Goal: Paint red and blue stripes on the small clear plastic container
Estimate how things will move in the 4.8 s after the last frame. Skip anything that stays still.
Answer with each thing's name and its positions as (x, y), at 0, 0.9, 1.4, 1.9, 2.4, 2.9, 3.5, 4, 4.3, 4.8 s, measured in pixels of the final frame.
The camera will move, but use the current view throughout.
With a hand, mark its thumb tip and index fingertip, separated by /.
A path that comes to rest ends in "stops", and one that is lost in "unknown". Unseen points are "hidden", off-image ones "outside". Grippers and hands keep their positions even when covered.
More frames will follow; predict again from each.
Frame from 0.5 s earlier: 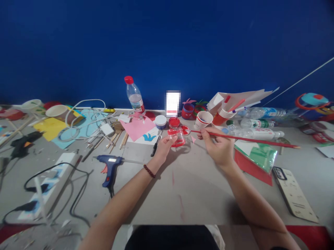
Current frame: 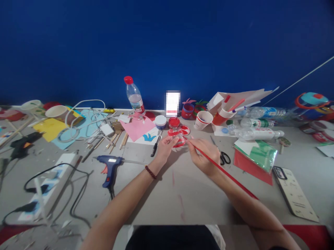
long red paintbrush: (217, 165) (229, 152) (229, 147) (225, 162) (229, 150) (229, 145) (225, 162) (228, 153) (227, 155) (234, 176)
left hand: (179, 137)/(175, 144) (179, 137)/(176, 141) (179, 137)/(177, 139) (179, 138)/(177, 140) (179, 137)/(177, 140) (179, 137)/(177, 139) (179, 139)/(175, 143) (179, 137)/(177, 140) (179, 137)/(177, 139) (179, 139)/(177, 136)
right hand: (190, 143)/(185, 144) (195, 138)/(189, 138) (198, 135)/(193, 135) (191, 143)/(184, 145) (194, 138)/(190, 139) (198, 134)/(194, 135) (190, 144)/(184, 146) (196, 138)/(190, 139) (196, 137)/(191, 139) (193, 147)/(187, 148)

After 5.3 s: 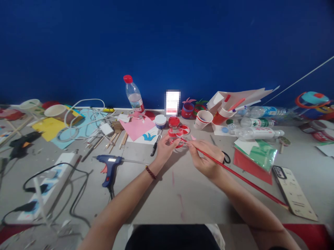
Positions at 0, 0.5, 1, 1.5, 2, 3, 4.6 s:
long red paintbrush: (227, 169) (228, 151) (223, 160) (214, 166) (226, 154) (234, 156) (230, 157)
right hand: (191, 145)/(186, 147) (197, 137)/(192, 139) (192, 141)/(189, 142) (185, 146)/(178, 145) (203, 144)/(200, 144) (207, 143)/(200, 146) (201, 144)/(196, 147)

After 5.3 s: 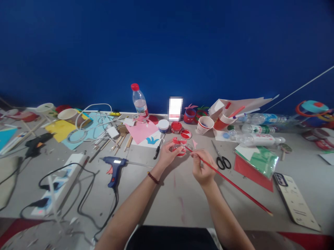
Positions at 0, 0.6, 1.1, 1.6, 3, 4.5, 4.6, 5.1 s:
small clear plastic container with red stripes: (180, 148) (173, 145) (176, 148) (177, 149) (179, 150) (180, 149) stops
long red paintbrush: (222, 175) (232, 160) (228, 153) (235, 159) (200, 160) (218, 164) (228, 162) (198, 113)
left hand: (183, 147)/(184, 145) (171, 142)/(177, 141) (175, 146)/(180, 144) (175, 145)/(180, 143) (178, 150)/(183, 145) (182, 151)/(182, 142) stops
right hand: (196, 154)/(191, 157) (213, 149)/(208, 150) (211, 145)/(206, 148) (212, 147)/(207, 149) (186, 151)/(191, 142) (204, 146)/(198, 142) (212, 143)/(205, 135) (187, 117)/(187, 117)

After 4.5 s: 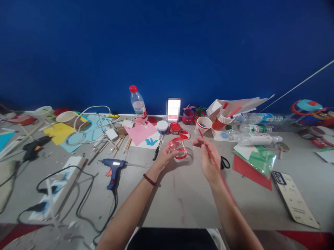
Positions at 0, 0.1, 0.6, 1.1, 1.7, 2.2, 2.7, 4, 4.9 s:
long red paintbrush: (216, 164) (225, 161) (196, 114) (191, 115) stops
right hand: (202, 146)/(196, 142) (209, 143)/(202, 135) (185, 117)/(185, 118) (180, 120)/(179, 122) stops

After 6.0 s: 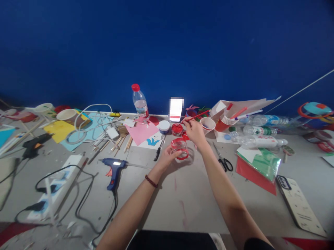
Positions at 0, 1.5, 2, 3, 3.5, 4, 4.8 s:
long red paintbrush: (193, 117) (239, 153) (238, 159) (233, 162) (237, 164) (211, 185) (225, 175)
right hand: (185, 122)/(182, 124) (207, 147)/(208, 147) (204, 150)/(203, 150) (202, 150)/(199, 150) (205, 150)/(204, 149) (187, 161)/(184, 161) (196, 156)/(192, 156)

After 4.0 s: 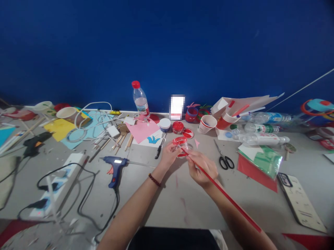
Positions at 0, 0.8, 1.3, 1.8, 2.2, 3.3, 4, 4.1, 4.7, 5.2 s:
long red paintbrush: (214, 183) (228, 173) (238, 165) (234, 181) (247, 172) (240, 182) (247, 172) (250, 167) (251, 168) (235, 188)
right hand: (189, 159)/(186, 159) (198, 153)/(194, 153) (207, 148)/(205, 147) (200, 156)/(197, 157) (206, 153)/(205, 153) (204, 155)/(202, 157) (207, 153)/(204, 153) (210, 150)/(208, 150) (211, 149)/(210, 149) (200, 159)/(197, 160)

